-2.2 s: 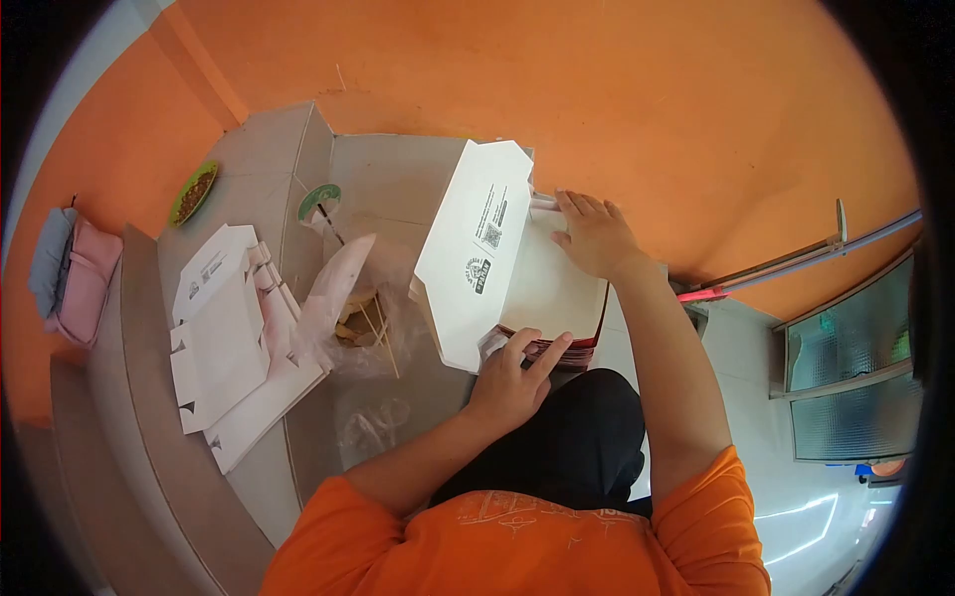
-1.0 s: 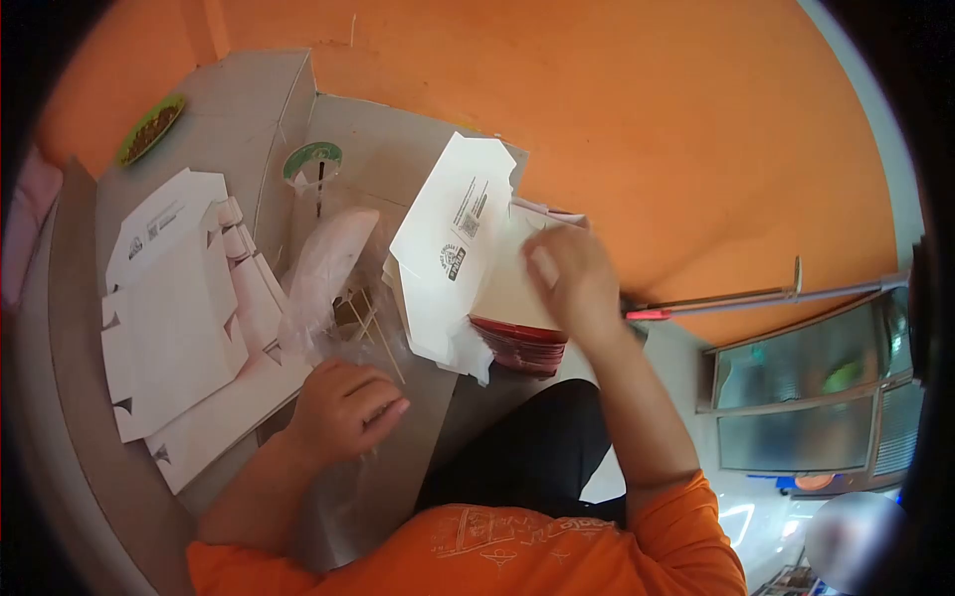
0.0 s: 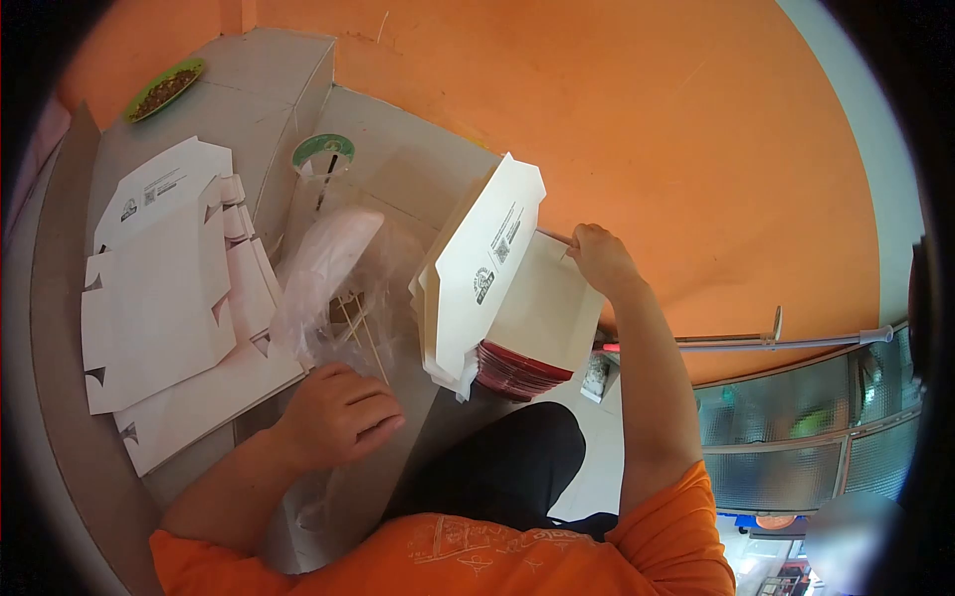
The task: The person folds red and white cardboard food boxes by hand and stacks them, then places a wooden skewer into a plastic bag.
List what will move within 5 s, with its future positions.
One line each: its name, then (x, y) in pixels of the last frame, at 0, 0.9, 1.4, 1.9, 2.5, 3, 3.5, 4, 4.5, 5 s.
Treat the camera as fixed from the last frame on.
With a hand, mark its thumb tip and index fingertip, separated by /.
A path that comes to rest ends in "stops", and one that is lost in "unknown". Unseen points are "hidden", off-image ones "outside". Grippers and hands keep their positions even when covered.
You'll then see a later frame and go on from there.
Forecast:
stack of folded red and white food boxes: (525, 305) (512, 287) stops
wooden skewer: (372, 343) (372, 343) (363, 321) (385, 292) (371, 299) hidden hidden hidden (372, 307) (490, 319)
yellow piece of food: hidden hidden hidden hidden hidden hidden hidden hidden (380, 307) (401, 315)
left hand: (396, 419)/(390, 418) (337, 374)/(345, 361) (327, 375)/(328, 376) (329, 367)/(337, 358) (332, 365)/(341, 358) (332, 367)/(341, 359) (329, 364)/(338, 357) (327, 365)/(334, 357) (325, 367)/(331, 350) (320, 364)/(326, 350)
right hand: (571, 249)/(582, 248) (392, 376)/(374, 361) (370, 385)/(361, 377) (421, 311)/(420, 295) (403, 304)/(399, 290) (412, 311)/(416, 299) (388, 311)/(386, 296) (349, 303)/(355, 280) (427, 322)/(420, 310) (602, 331)/(593, 322)

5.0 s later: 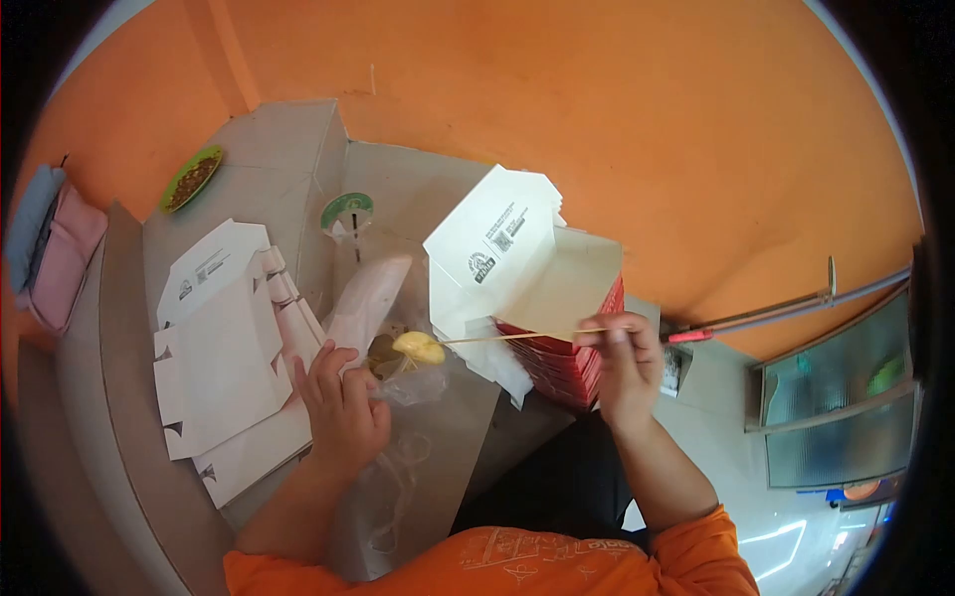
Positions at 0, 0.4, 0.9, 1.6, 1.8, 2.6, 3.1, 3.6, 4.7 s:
stack of folded red and white food boxes: (548, 298) (548, 298) (548, 298) (548, 298) (548, 298) (548, 298) (548, 298) (548, 298) (594, 345)
wooden skewer: (515, 337) (625, 433) (683, 485) (512, 349) (435, 350) (401, 357) (401, 357) hidden hidden
yellow piece of food: (419, 347) (523, 501) hidden hidden hidden hidden hidden hidden hidden
red and white cardboard food box: (221, 343) (221, 343) (221, 343) (221, 343) (221, 343) (209, 343) (157, 293) (826, 325) (709, 464)
left hand: (365, 399)/(366, 385) (364, 402)/(367, 388) (369, 404)/(369, 392) (366, 405)/(363, 387) (367, 404)/(363, 387) (278, 318)/(239, 313) (135, 284)/(138, 279) (825, 490)/(849, 465) (589, 422)/(593, 416)
right hand: (615, 330)/(603, 323) (744, 350)/(741, 346) (704, 382)/(708, 373) (613, 345)/(606, 341) (476, 381)/(461, 370) (698, 439)/(698, 434) (693, 462)/(696, 452) (749, 490)/(822, 473) (731, 482)/(731, 468)

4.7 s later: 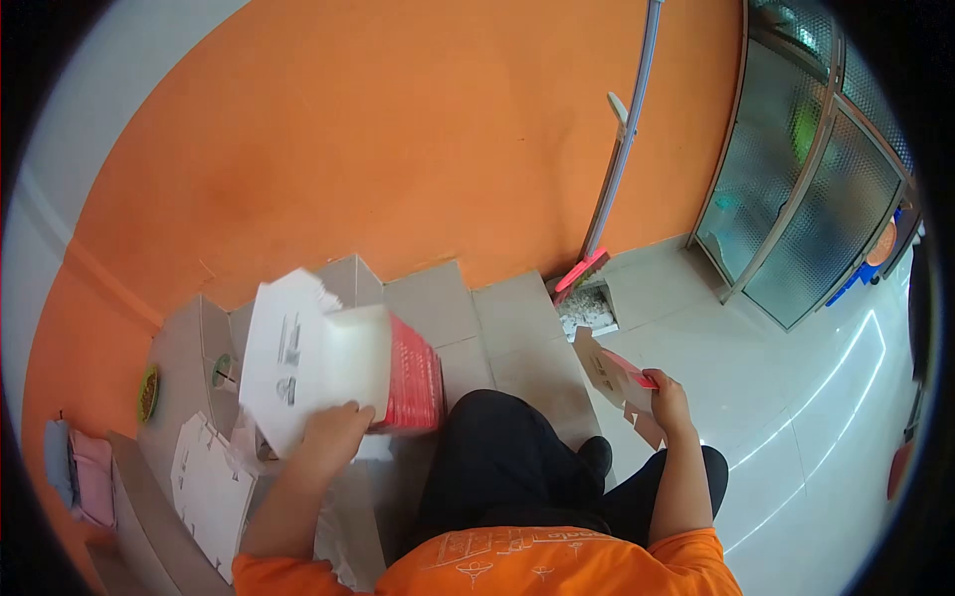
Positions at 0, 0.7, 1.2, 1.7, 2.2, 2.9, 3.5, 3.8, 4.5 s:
stack of folded red and white food boxes: (355, 370) (348, 397) stops
red and white cardboard food box: (619, 384) (622, 356) (585, 369) (621, 355) (716, 360) (700, 365) (651, 350) (635, 337) (617, 336)
left hand: (356, 427)/(361, 422) (453, 477)/(450, 437) (560, 366)/(571, 330) (623, 387)/(634, 358) (651, 375)/(658, 339) (663, 395)/(668, 350) (664, 400)/(676, 367) (657, 392)/(669, 360) (645, 389)/(653, 360)
right hand: (657, 386)/(646, 373) (661, 379)/(661, 361) (625, 445)/(628, 431) (670, 408)/(675, 381) (707, 431)/(717, 415) (702, 445)/(711, 424) (682, 422)/(694, 413) (670, 423)/(683, 404) (663, 410)/(676, 399)

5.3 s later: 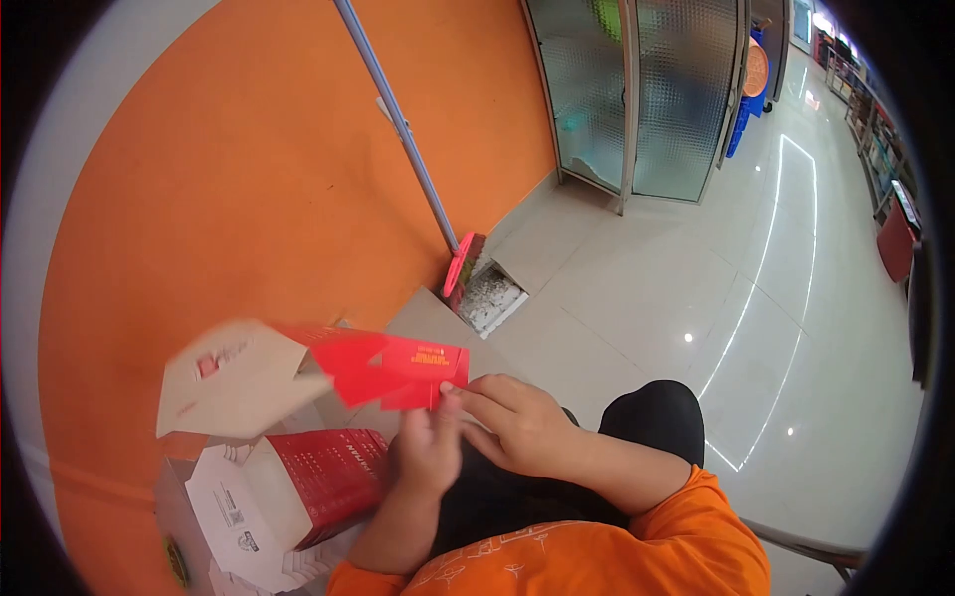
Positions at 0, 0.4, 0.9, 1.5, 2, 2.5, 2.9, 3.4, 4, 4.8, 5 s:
red and white cardboard food box: (351, 372) (420, 380) (408, 416) (394, 437) (391, 422) (385, 398) (414, 439) (376, 446) (383, 435) (380, 430) (373, 430)
left hand: (439, 397)/(439, 369) (423, 461)/(418, 445) (425, 470)/(425, 454) (443, 468)/(436, 449) (430, 480)/(421, 462) (466, 468)/(453, 428) (389, 505)/(400, 499) (389, 490)/(390, 486) (394, 473)/(401, 468) (398, 467)/(404, 459) (394, 468)/(400, 459)
right hand: (471, 416)/(456, 388) (452, 406)/(440, 362) (443, 430)/(438, 413) (454, 442)/(440, 439) (451, 431)/(432, 416) (457, 396)/(458, 361) (465, 382)/(459, 368) (442, 454)/(436, 447) stops

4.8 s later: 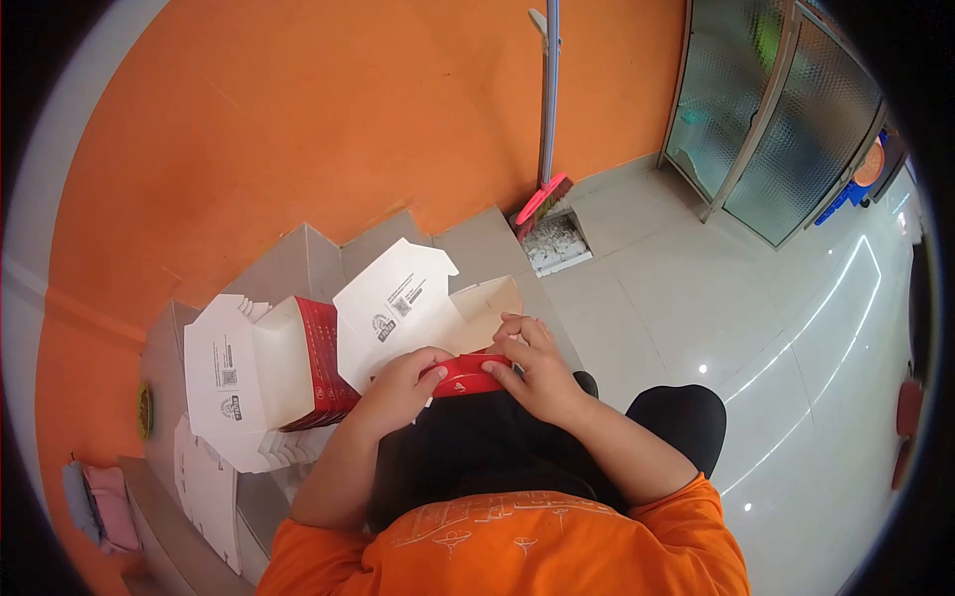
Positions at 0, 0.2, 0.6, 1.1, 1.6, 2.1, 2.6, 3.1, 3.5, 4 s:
red and white cardboard food box: (440, 325) (434, 323) (450, 296) (538, 235) (539, 232) (576, 242) (464, 387) (486, 434) (469, 508) (346, 435)
left hand: (443, 372)/(450, 366) (441, 372)/(448, 365) (455, 347)/(463, 338) (474, 310)/(460, 270) (496, 296)/(474, 267) (522, 353)/(489, 302) (381, 334)/(387, 326) (424, 411)/(416, 366) (359, 413)/(352, 359) (278, 449)/(285, 406)
right hand: (491, 368)/(492, 355) (494, 371)/(493, 360) (497, 369)/(485, 331) (572, 313)/(575, 278) (558, 341)/(549, 329) (558, 345)/(548, 347) (541, 352)/(553, 288) (515, 447)/(518, 422) (456, 541)/(449, 515) (367, 482)/(393, 407)

